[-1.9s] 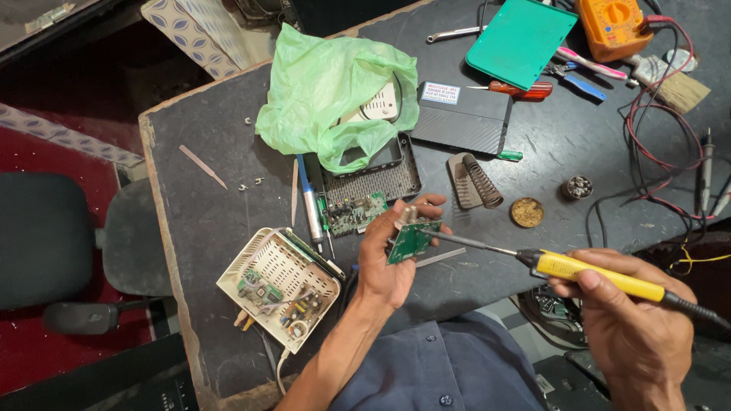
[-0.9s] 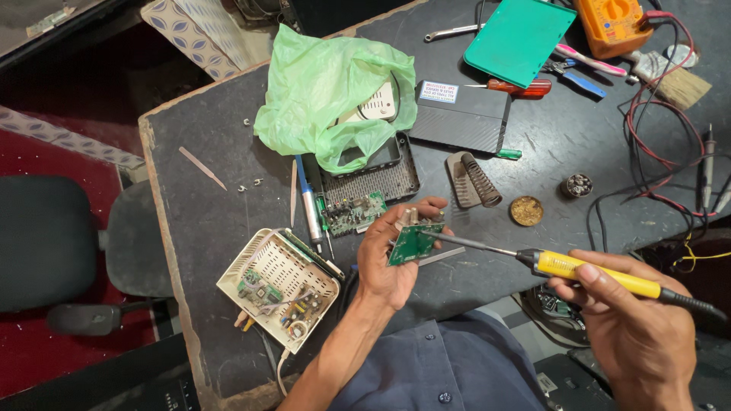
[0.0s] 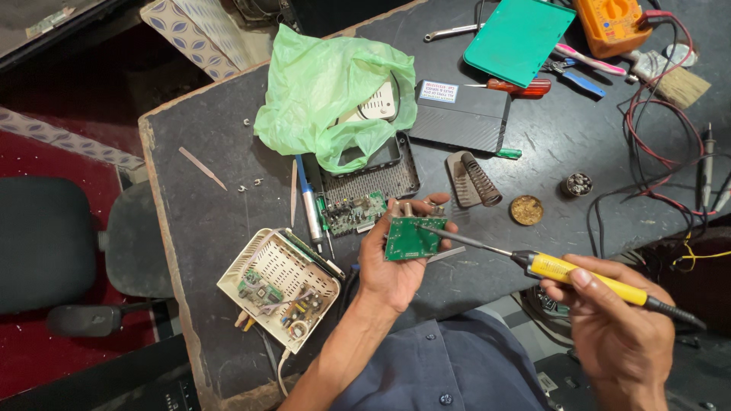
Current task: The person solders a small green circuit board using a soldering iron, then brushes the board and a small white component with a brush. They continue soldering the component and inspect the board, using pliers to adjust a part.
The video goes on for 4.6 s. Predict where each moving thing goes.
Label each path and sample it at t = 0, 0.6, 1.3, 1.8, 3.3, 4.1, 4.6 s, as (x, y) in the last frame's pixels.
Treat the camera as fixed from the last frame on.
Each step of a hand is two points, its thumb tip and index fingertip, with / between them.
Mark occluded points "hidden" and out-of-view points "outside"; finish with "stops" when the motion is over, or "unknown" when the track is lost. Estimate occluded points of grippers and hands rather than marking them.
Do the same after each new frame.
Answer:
yellow soldering iron: (548, 267) (526, 288) (518, 295) (516, 295) (517, 293) (512, 294) (508, 295)
left hand: (386, 201)/(425, 212) (377, 201)/(410, 206) (379, 201)/(407, 209) (378, 202)/(405, 210) (382, 201)/(404, 204) (377, 201)/(398, 203) (378, 200)/(396, 203)
right hand: (587, 274)/(572, 264) (555, 304)/(549, 291) (537, 310)/(539, 296) (532, 310)/(533, 304) (533, 306)/(538, 296) (531, 308)/(532, 297) (524, 310)/(530, 297)

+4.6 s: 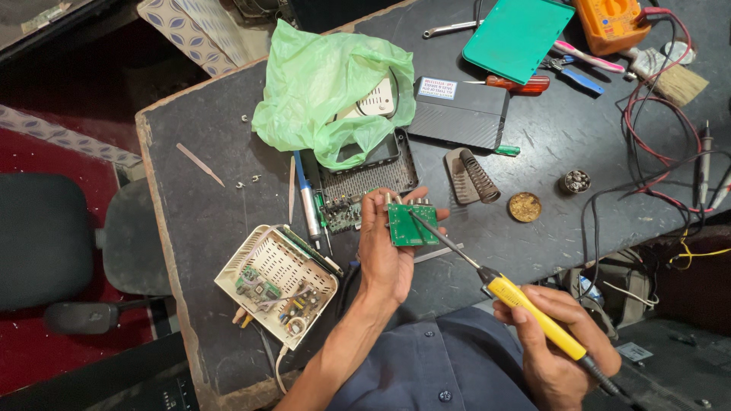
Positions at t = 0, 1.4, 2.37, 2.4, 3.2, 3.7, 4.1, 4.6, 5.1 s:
yellow soldering iron: (506, 291) (518, 289) (539, 266) (539, 266) (565, 267) (565, 270) (513, 216) (499, 215) (499, 215)
small square green circuit board: (412, 224) (412, 226) (406, 236) (407, 236) (409, 229) (424, 232) (431, 242) (528, 153) (564, 142)
left hand: (377, 196)/(395, 199) (384, 197)/(405, 198) (384, 212)/(403, 218) (384, 212)/(403, 219) (385, 201)/(401, 205) (409, 210)/(403, 204) (424, 219)/(416, 205) (536, 141)/(522, 136) (658, 105)/(655, 91)
right hand: (522, 306)/(528, 293) (531, 306)/(537, 295) (565, 277)/(559, 269) (565, 277)/(558, 269) (579, 271)/(584, 271) (574, 270)/(587, 275) (513, 235)/(529, 217) (470, 309)/(452, 282) (565, 283)/(562, 265)

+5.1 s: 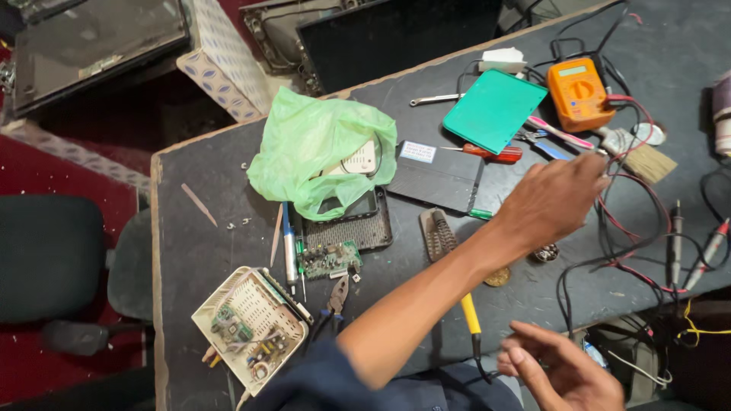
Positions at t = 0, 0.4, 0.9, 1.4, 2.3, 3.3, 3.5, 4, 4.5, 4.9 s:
small square green circuit board: (528, 211) (556, 205) stops
rectangular green circuit board with ports: (330, 259) (330, 259) (330, 259) (330, 259) (322, 236) (355, 247) (363, 245) (355, 236) (354, 225) (344, 229)
paint brush with pale handle: (634, 153) (634, 153) (634, 153) (634, 153) (634, 153) (626, 145) (629, 147) (635, 144) (567, 167) (465, 201)
small silver-white connector: hidden (352, 314) (308, 326) (346, 302) (380, 287) stops
left hand: (600, 189)/(598, 177) (353, 312)/(354, 308) (314, 329)/(314, 323) (345, 313)/(346, 295) (311, 244)/(302, 232) (331, 248)/(349, 230) (336, 242)/(357, 225) (322, 226)/(350, 213) (319, 213)/(351, 202) (314, 219)/(336, 203)
right hand: (520, 354)/(519, 334) (458, 375)/(470, 362) (340, 370)/(350, 347) (362, 304)/(362, 292) (380, 278)/(379, 270) (622, 165)/(644, 149) (615, 164)/(641, 143) (628, 182)/(647, 167) (663, 195)/(674, 150) (439, 253)/(443, 207)

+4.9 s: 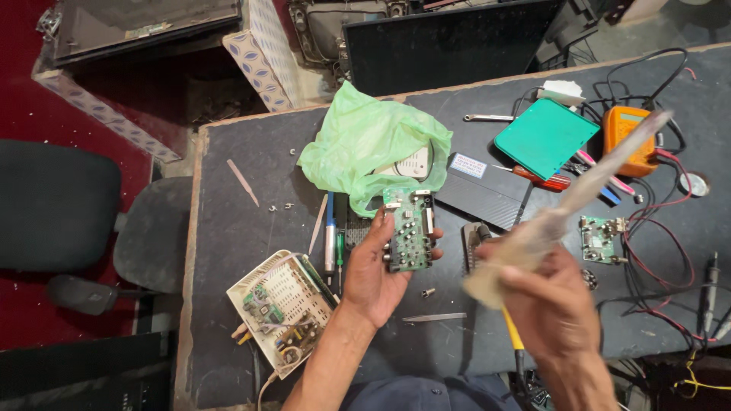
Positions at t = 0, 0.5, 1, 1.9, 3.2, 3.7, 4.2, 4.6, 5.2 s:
rectangular green circuit board with ports: (408, 231) (402, 234) (409, 232) (408, 224) (402, 216) (419, 232) (426, 249) (408, 249) (360, 265)
paint brush with pale handle: (551, 221) (504, 207) (473, 199) (489, 212) (516, 223) (543, 215) (518, 207) (565, 207) (472, 213)
left hand: (386, 215)/(407, 204) (373, 214)/(400, 185) (387, 214)/(409, 185) (380, 206)/(405, 178) (376, 191)/(405, 161) (394, 208)/(427, 180) (405, 211)/(441, 203) (391, 217)/(425, 203) (356, 251)/(376, 225)
right hand: (515, 267)/(519, 223) (452, 205)/(469, 178) (437, 207)/(445, 193) (443, 228)/(446, 216) (449, 234)/(447, 221) (475, 191)/(487, 171) (467, 195)/(475, 170) (499, 199)/(511, 182) (440, 228)/(457, 213)

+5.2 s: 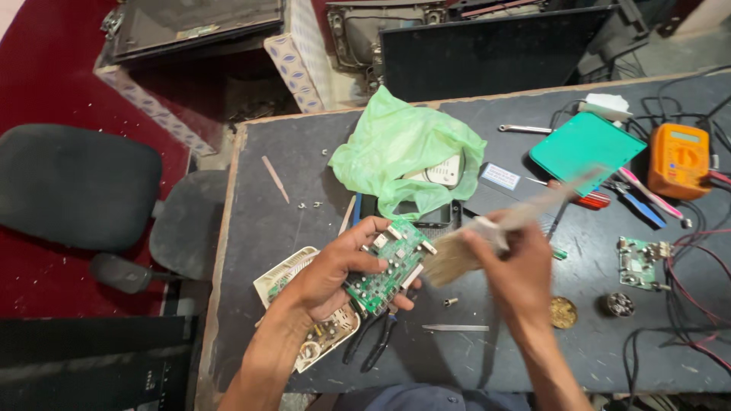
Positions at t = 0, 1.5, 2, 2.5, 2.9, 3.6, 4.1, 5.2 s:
rectangular green circuit board with ports: (387, 267) (406, 241) (402, 235) (403, 251) (411, 251) (404, 250) (406, 276) (408, 285)
paint brush with pale handle: (503, 225) (528, 272) (566, 271) (533, 290) (556, 271) (687, 264) outside outside
left hand: (384, 254)/(405, 230) (393, 207)/(407, 186) (379, 202)/(405, 176) (394, 222)/(420, 212) (400, 220)/(425, 212) (417, 247)/(414, 218) (417, 294)/(411, 236) (409, 298)/(399, 257)
right hand: (468, 237)/(487, 224) (472, 272)/(470, 251) (519, 258)/(521, 240) (504, 268)/(504, 246) (495, 264)/(490, 244) (650, 260)/(643, 249) outside (449, 294)/(450, 280)

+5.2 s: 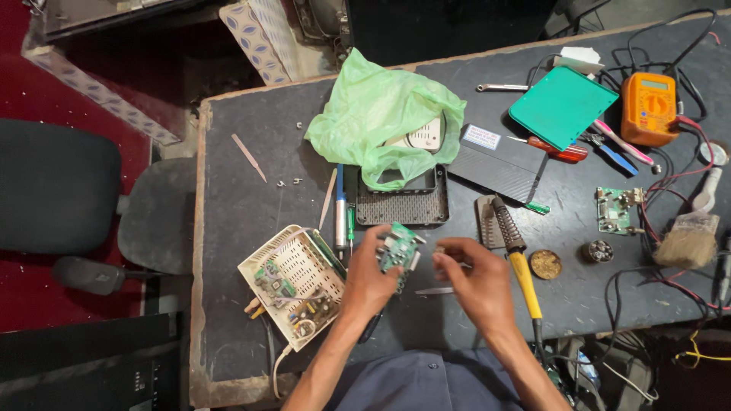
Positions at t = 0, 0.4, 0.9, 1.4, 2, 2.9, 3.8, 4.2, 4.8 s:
rectangular green circuit board with ports: (397, 253) (404, 250) (423, 246) (424, 258) stops
paint brush with pale handle: (697, 219) (697, 219) (697, 219) (697, 219) (719, 222) (605, 197) (553, 212) (581, 206) (577, 205)
small silver-white connector: (439, 261) (481, 269) (471, 241) (438, 230) (443, 215) (433, 204) (416, 193) (412, 198) hidden
left hand: (400, 266)/(387, 226) (404, 263)/(396, 221) (414, 254)/(414, 217) (440, 240)/(436, 220) (447, 225)/(443, 203) (427, 205)/(434, 193) (414, 199)/(417, 184) (402, 200)/(409, 188) (419, 222)/(415, 208)
right hand: (439, 257)/(439, 243) (483, 287)/(499, 248) (468, 251)/(483, 215) (464, 247)/(485, 204) (701, 226)/(715, 230) (520, 216)/(549, 193) (506, 232)/(526, 212) (538, 218)/(580, 192) (505, 210)/(541, 189)

